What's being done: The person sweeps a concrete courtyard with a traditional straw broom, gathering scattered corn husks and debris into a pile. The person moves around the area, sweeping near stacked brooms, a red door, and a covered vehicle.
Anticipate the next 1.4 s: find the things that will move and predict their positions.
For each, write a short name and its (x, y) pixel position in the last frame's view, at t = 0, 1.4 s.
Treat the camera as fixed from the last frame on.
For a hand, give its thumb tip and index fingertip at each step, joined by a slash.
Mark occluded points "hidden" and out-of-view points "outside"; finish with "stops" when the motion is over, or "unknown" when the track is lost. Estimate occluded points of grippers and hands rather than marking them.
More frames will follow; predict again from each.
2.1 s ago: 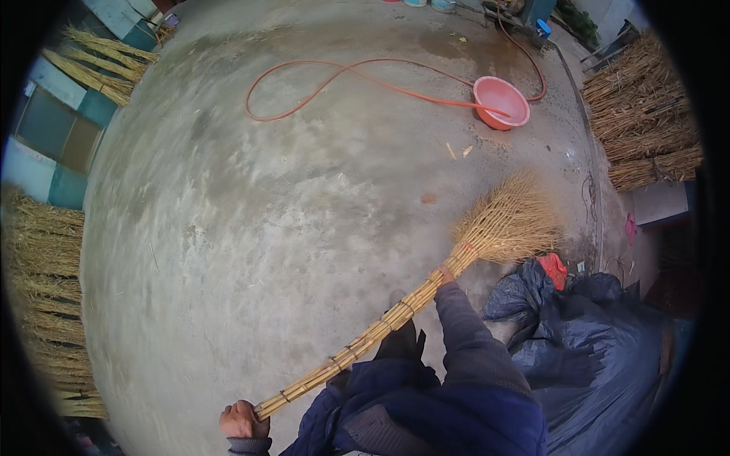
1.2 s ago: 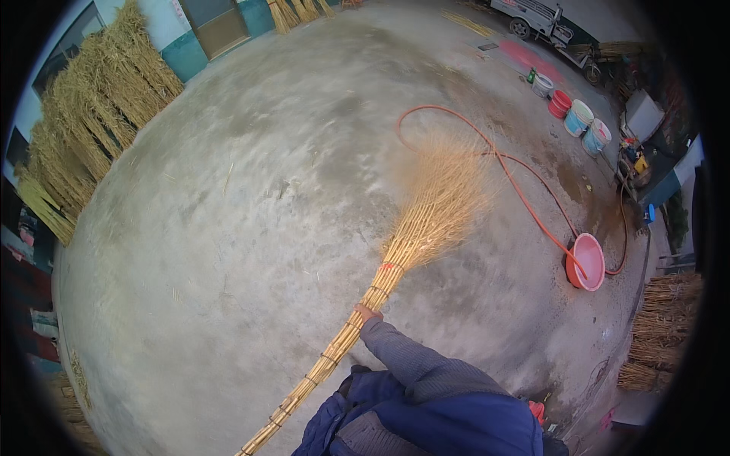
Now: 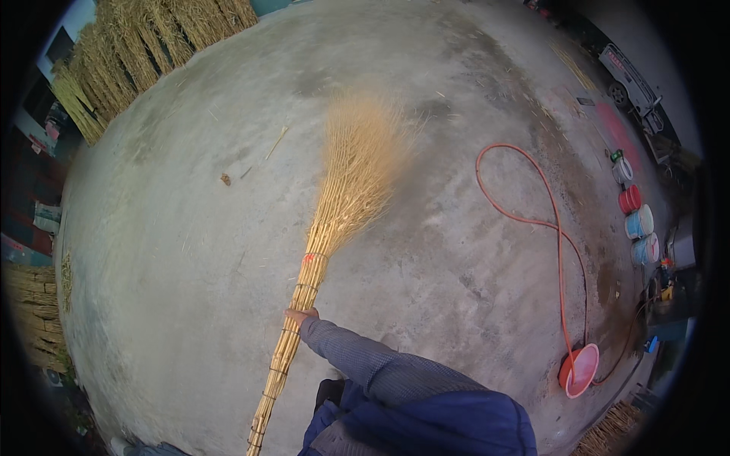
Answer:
long straw broom: (309, 277) (560, 182)
left hand: outside (431, 92)/(430, 88)
right hand: (286, 311)/(290, 311) (543, 200)/(540, 204)

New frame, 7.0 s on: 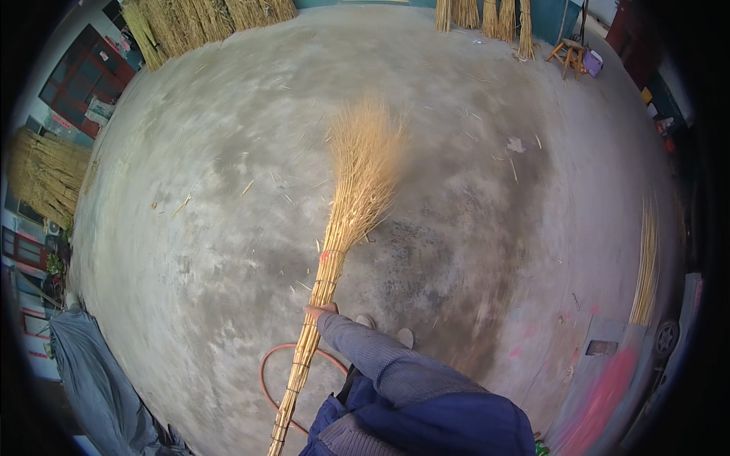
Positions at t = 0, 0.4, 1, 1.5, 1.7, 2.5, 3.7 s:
long straw broom: (326, 276) (407, 271) (529, 241) (428, 161) (416, 142) (548, 136) (497, 60)
right hand: (307, 309)/(312, 309) (387, 282)/(391, 282) (526, 243)/(521, 248) (405, 192)/(406, 198) (396, 178)/(399, 182) (545, 153)/(544, 158) (484, 77)/(484, 82)

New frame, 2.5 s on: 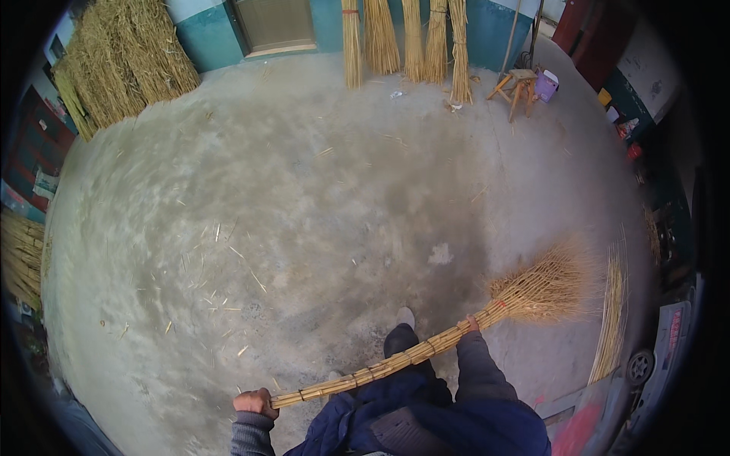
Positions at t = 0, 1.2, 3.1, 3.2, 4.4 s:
long straw broom: (461, 332) (399, 189) (432, 126) (430, 123) (340, 103)
left hand: (271, 403)/(263, 404) (288, 382)/(278, 384) (429, 294)/(422, 309) (424, 290)/(418, 305) (374, 233)/(368, 246)
right hand: (466, 315)/(464, 316) (380, 214)/(383, 218) (422, 154)/(422, 158) (421, 152)/(421, 156) (339, 130)/(342, 132)

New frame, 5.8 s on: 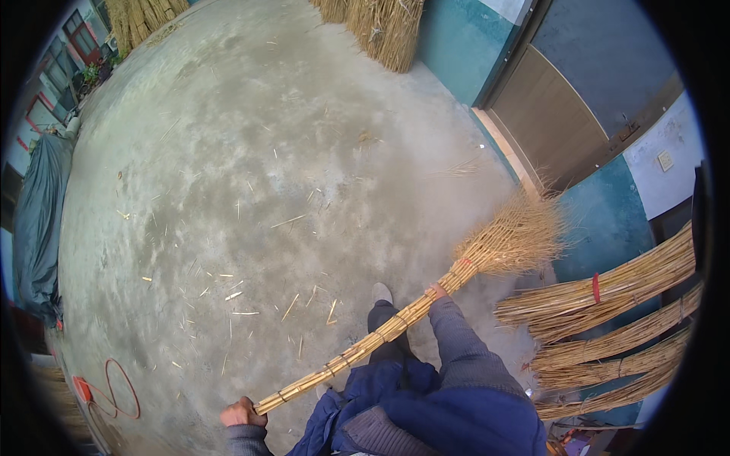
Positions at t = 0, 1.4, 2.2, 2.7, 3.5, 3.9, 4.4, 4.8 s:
long straw broom: (438, 291) (367, 145) (273, 119) (243, 190) (219, 219) (188, 146) (198, 139) (270, 136)
left hand: (255, 405)/(249, 409) (245, 285)/(238, 286) (405, 234)/(409, 243) (439, 173)/(449, 173) (331, 54)/(337, 51) (256, 121)/(259, 125) (322, 68)/(323, 63) outside
right hand: (430, 280)/(427, 284) (375, 160)/(375, 165) (273, 125)/(275, 130) (253, 203)/(256, 204) (252, 219)/(258, 221) (196, 159)/(200, 160) (205, 164)/(210, 162) (304, 137)/(311, 140)

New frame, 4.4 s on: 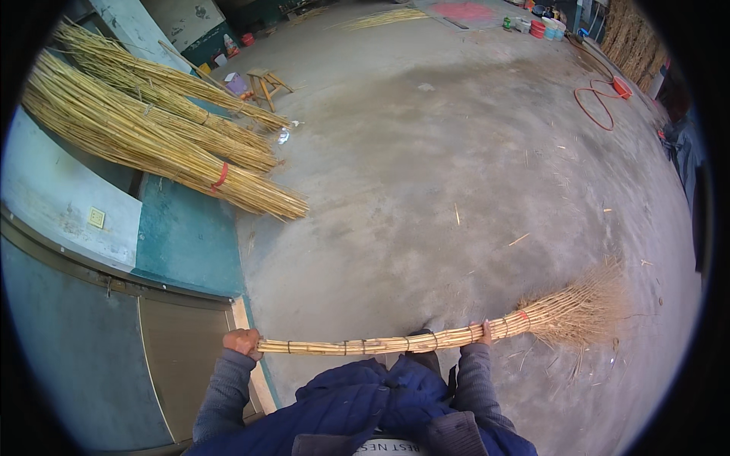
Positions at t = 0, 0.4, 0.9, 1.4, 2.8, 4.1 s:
long straw broom: (477, 333) (347, 301) (424, 414) outside (551, 388) (487, 164)
left hand: (259, 341)/(253, 342) (157, 418)/(148, 410) (204, 433)/(197, 436) (331, 448)/(327, 439) (426, 378)/(418, 375) (340, 284)/(318, 284)
right hand: (486, 321)/(481, 324) (320, 303)/(320, 304) (406, 398)/(404, 397) outside (532, 380)/(528, 381) (466, 174)/(463, 181)

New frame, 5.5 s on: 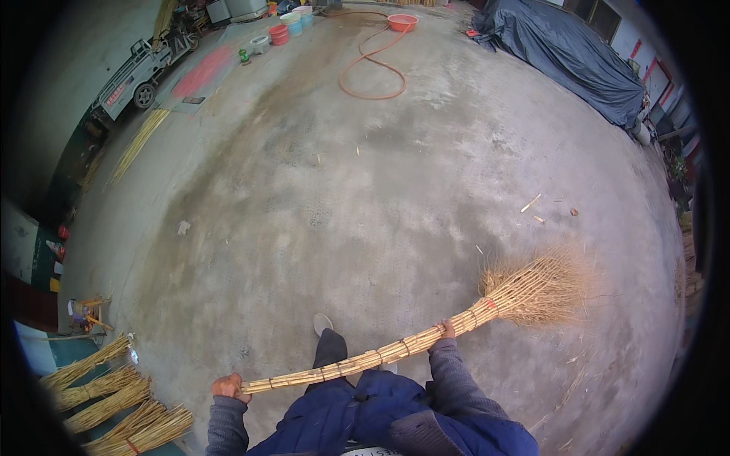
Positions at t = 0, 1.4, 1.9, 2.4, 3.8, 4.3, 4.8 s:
long straw broom: (454, 326) (430, 204) (505, 220) (454, 163) (531, 134) (518, 101) (594, 163)
left hand: (245, 385)/(238, 386) (254, 242)/(246, 238) (317, 202)/(310, 199) (265, 146)/(259, 142) (418, 88)/(414, 84) (464, 78)/(453, 74) (548, 104)/(541, 101)
right hand: (445, 320)/(443, 323) (417, 222)/(414, 225) (491, 231)/(489, 235) (427, 167)/(424, 173) (513, 142)/(511, 146) (503, 102)/(499, 108) (580, 175)/(577, 178)

